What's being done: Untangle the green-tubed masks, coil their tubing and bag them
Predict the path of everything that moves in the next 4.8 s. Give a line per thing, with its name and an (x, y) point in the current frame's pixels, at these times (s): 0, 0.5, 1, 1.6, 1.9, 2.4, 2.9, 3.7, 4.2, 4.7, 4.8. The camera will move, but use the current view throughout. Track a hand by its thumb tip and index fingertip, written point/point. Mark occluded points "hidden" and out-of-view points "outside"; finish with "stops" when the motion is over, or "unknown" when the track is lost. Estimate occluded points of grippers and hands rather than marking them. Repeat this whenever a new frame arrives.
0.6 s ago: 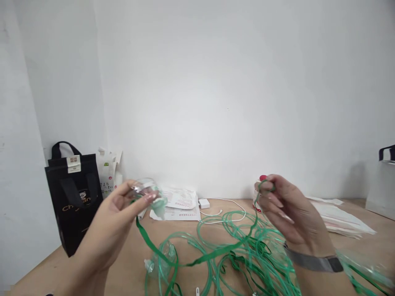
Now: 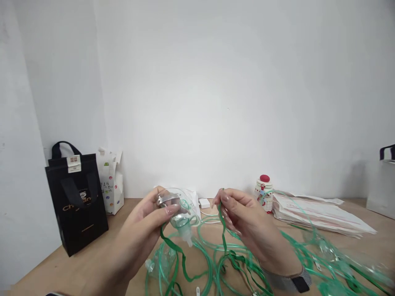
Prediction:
clear oxygen mask with green strap: (177, 214) (190, 221) (195, 233) (194, 232) (194, 231) (195, 232) (194, 229) (197, 233) (188, 217) (184, 217) (184, 218)
left hand: (178, 201)/(178, 204) (188, 231)/(186, 227) (192, 249)/(191, 241) (192, 243)/(194, 236) (193, 242)/(193, 234) (193, 247)/(197, 238) (194, 237)/(194, 238) (202, 252)/(208, 242) (200, 221)/(194, 221) (196, 223)/(187, 223) (193, 228)/(184, 226)
right hand: (218, 191)/(214, 204) (212, 213)/(218, 233) (218, 217)/(233, 244) (216, 211)/(229, 238) (220, 206)/(228, 232) (211, 201)/(220, 226) (209, 204)/(208, 217) (218, 197)/(222, 203) (204, 196)/(192, 199) (230, 183)/(218, 187) (251, 175)/(244, 176)

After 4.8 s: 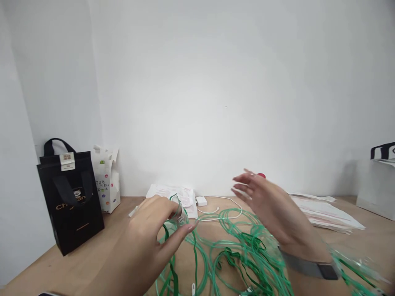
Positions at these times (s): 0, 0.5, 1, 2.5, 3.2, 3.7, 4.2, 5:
clear oxygen mask with green strap: (179, 215) (169, 212) (152, 204) (187, 251) stops
green oxygen tubing: (222, 229) (222, 229) (219, 228) (218, 206) (205, 188) (199, 234) (200, 239) (194, 223)
left hand: (188, 226)/(179, 224) (180, 221)/(171, 217) (167, 214)/(154, 211) (206, 216)/(197, 200) (153, 181)/(151, 194) (169, 200)/(169, 204) (155, 221)/(161, 216) (184, 202)/(179, 198)
right hand: (246, 173)/(240, 173) (222, 189)/(227, 195) (195, 231)/(196, 227) (230, 187)/(226, 206) (264, 175)/(251, 179) (222, 203)/(222, 205) (225, 224)/(226, 223) (215, 189)/(217, 210)

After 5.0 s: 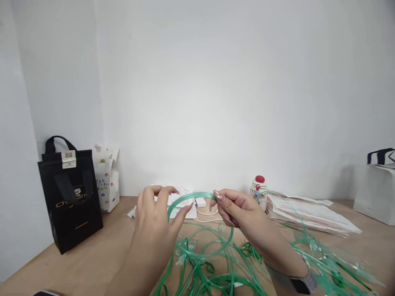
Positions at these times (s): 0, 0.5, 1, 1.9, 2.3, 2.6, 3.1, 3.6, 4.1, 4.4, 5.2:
green oxygen tubing: (201, 220) (184, 199) (158, 183) (170, 184) (154, 183) (166, 192) (181, 202) (173, 202) (181, 200) (173, 201) (228, 205)
left hand: (186, 202)/(180, 198) (152, 181)/(157, 191) (123, 175)/(127, 184) (131, 174)/(135, 187) (114, 174)/(120, 184) (136, 174)/(144, 184) (160, 180)/(170, 185) (132, 180)/(142, 195) (145, 189)/(149, 200) (141, 196)/(138, 206) (206, 210)/(215, 249)
right hand: (217, 190)/(218, 210) (205, 202)/(200, 192) unknown

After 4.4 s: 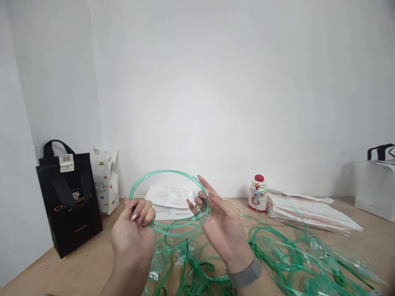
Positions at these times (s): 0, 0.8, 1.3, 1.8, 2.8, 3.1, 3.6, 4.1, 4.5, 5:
green oxygen tubing: (169, 202) (224, 205) (197, 209) (228, 213) (203, 234) (200, 226) (191, 235) (198, 219) (191, 219) (189, 224)
left hand: (138, 198)/(133, 208) (203, 210)/(211, 250) (170, 192)/(167, 191) (147, 188)/(157, 182) (186, 201)/(196, 214) (187, 202)/(190, 215) (192, 207)/(190, 226) (183, 202)/(180, 220) (168, 187)/(170, 212) (187, 202)/(180, 201)
right hand: (209, 191)/(202, 177) (240, 178)/(263, 209) (218, 192)/(249, 226) (244, 195)/(282, 228) (204, 203)/(225, 215) (204, 200)/(207, 180) (200, 210)/(195, 215) (212, 186)/(223, 201) (198, 195)/(208, 206) (193, 201)/(199, 202)

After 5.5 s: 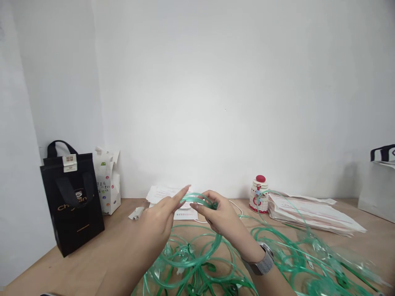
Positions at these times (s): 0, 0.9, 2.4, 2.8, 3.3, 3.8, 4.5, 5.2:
clear oxygen mask with green strap: (185, 258) (185, 258) (187, 257) (174, 198) (175, 193) (165, 190) (158, 185) (149, 184)
green oxygen tubing: (193, 227) (212, 211) (224, 204) (228, 195) (211, 224) (201, 226) (194, 239) (218, 234)
left hand: (172, 207)/(185, 193) (178, 234)/(174, 235) (195, 243)/(190, 244) (175, 192)/(173, 195) (173, 183)/(173, 190) (163, 182)/(163, 187) (156, 180)/(155, 184) (151, 185)/(146, 184)
right hand: (192, 201)/(197, 204) (226, 180)/(226, 192) (234, 178)/(232, 188) (243, 173)/(243, 180) (210, 194)/(214, 197) (211, 198)/(200, 185) (199, 205)/(193, 214) (220, 197)/(218, 208)

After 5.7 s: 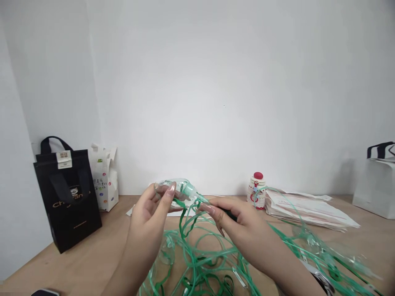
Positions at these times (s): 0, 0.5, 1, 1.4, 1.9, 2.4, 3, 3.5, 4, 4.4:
clear oxygen mask with green strap: (175, 190) (171, 201) (170, 198) (168, 204) (179, 208) (180, 203) (166, 201) (169, 227) (165, 228) (173, 186)
green oxygen tubing: (207, 238) (205, 234) (200, 229) (202, 230) (208, 227) (206, 224) (203, 226) (202, 218) (201, 219) (205, 228)
left hand: (173, 185)/(175, 190) (175, 190)/(179, 203) (172, 186)/(176, 179) (182, 206)/(187, 193) (187, 209)/(194, 193) (189, 206)/(192, 189) (178, 202)/(179, 187) (175, 225)/(187, 221) (173, 229)/(181, 236) (154, 184)/(159, 185)
right hand: (204, 203)/(207, 224) (203, 212)/(202, 224) (198, 203)/(192, 214) (201, 202)/(195, 214) (214, 204)/(207, 219) (209, 200)/(200, 212) (193, 207)/(186, 212) (177, 232)/(175, 230) (174, 236)/(171, 235) (204, 192)/(196, 176)

